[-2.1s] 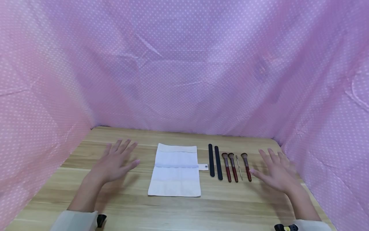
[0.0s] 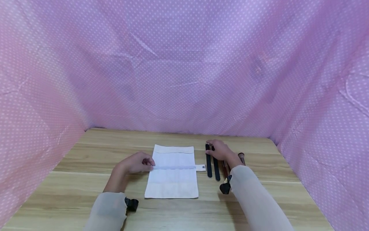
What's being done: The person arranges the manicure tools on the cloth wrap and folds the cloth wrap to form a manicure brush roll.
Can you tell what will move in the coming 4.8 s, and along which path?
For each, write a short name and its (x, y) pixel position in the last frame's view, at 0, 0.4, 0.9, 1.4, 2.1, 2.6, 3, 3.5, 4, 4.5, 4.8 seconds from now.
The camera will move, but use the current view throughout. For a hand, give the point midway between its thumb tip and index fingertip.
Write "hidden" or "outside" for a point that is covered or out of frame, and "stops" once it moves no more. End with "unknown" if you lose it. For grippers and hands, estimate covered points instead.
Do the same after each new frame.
black nail file: (209, 161) (209, 161) (208, 161) (207, 156) (187, 139) (168, 140) (163, 145) (161, 149) (159, 154) (157, 160) (156, 162)
right hand: (205, 147) (204, 148) (205, 148) (205, 139) (192, 121) (174, 123) (168, 128) (165, 133) (162, 140) (159, 146) (158, 149)

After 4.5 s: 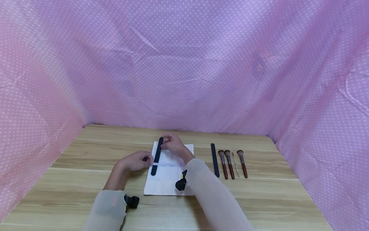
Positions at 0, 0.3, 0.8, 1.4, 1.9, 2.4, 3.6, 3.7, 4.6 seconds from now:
black nail file: (157, 157) (157, 159) (155, 163) (154, 170) stops
left hand: (148, 165) (148, 165) (149, 165) (149, 166) (149, 166) (151, 162) (159, 170) stops
right hand: (159, 143) (158, 145) (157, 150) (154, 154) (168, 144) (195, 139) (212, 148) stops

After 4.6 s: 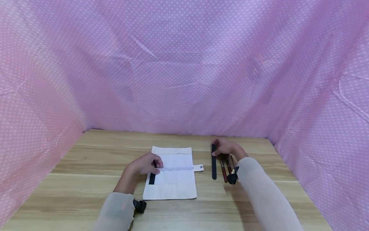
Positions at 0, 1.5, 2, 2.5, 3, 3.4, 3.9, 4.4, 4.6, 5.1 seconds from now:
black nail file: (214, 162) (176, 144) (169, 149) (167, 152) (166, 157) (164, 161) (164, 167) (163, 171) stops
right hand: (211, 150) (177, 127) (171, 131) (168, 136) (167, 142) (165, 147) (163, 153) (162, 156) (162, 157) (162, 159)

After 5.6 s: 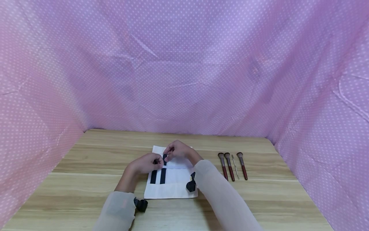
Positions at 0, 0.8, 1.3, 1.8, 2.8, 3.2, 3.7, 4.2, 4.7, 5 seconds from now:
red-handled brush: (224, 167) (224, 167) (224, 167) (228, 168) (223, 169) (222, 170) (219, 166) (211, 155) (190, 149) (183, 149)
left hand: (159, 168) (160, 170) (160, 170) (160, 170) (167, 168) (168, 171) stops
right hand: (163, 159) (179, 145) (203, 144) (220, 154) (213, 162) (211, 164) (210, 162) (200, 152) (181, 144) (177, 145)

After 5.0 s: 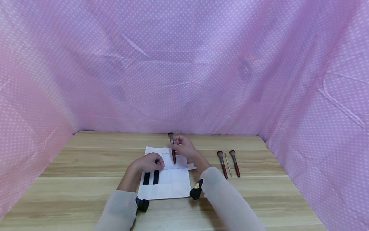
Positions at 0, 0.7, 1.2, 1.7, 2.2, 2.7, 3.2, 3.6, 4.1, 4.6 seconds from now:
red-handled brush: (172, 148) (167, 152) (166, 156) (166, 157) (167, 160) (166, 165) (166, 170) (166, 172) stops
right hand: (170, 145) (166, 146) (164, 150) (164, 150) (164, 151) (164, 155) (164, 160) (164, 162) (174, 151) (200, 144)

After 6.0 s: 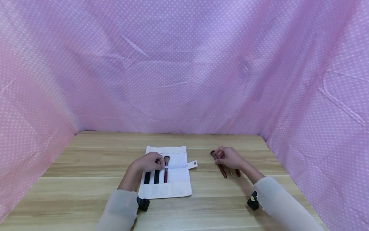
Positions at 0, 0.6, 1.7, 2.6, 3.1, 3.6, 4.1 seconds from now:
red-handled brush: (219, 164) (216, 164) (202, 151) (177, 145) (173, 151) (173, 156) (173, 157)
left hand: (161, 169) (169, 167) stops
right hand: (214, 159) (211, 160) (197, 148) (175, 142) (171, 145) stops

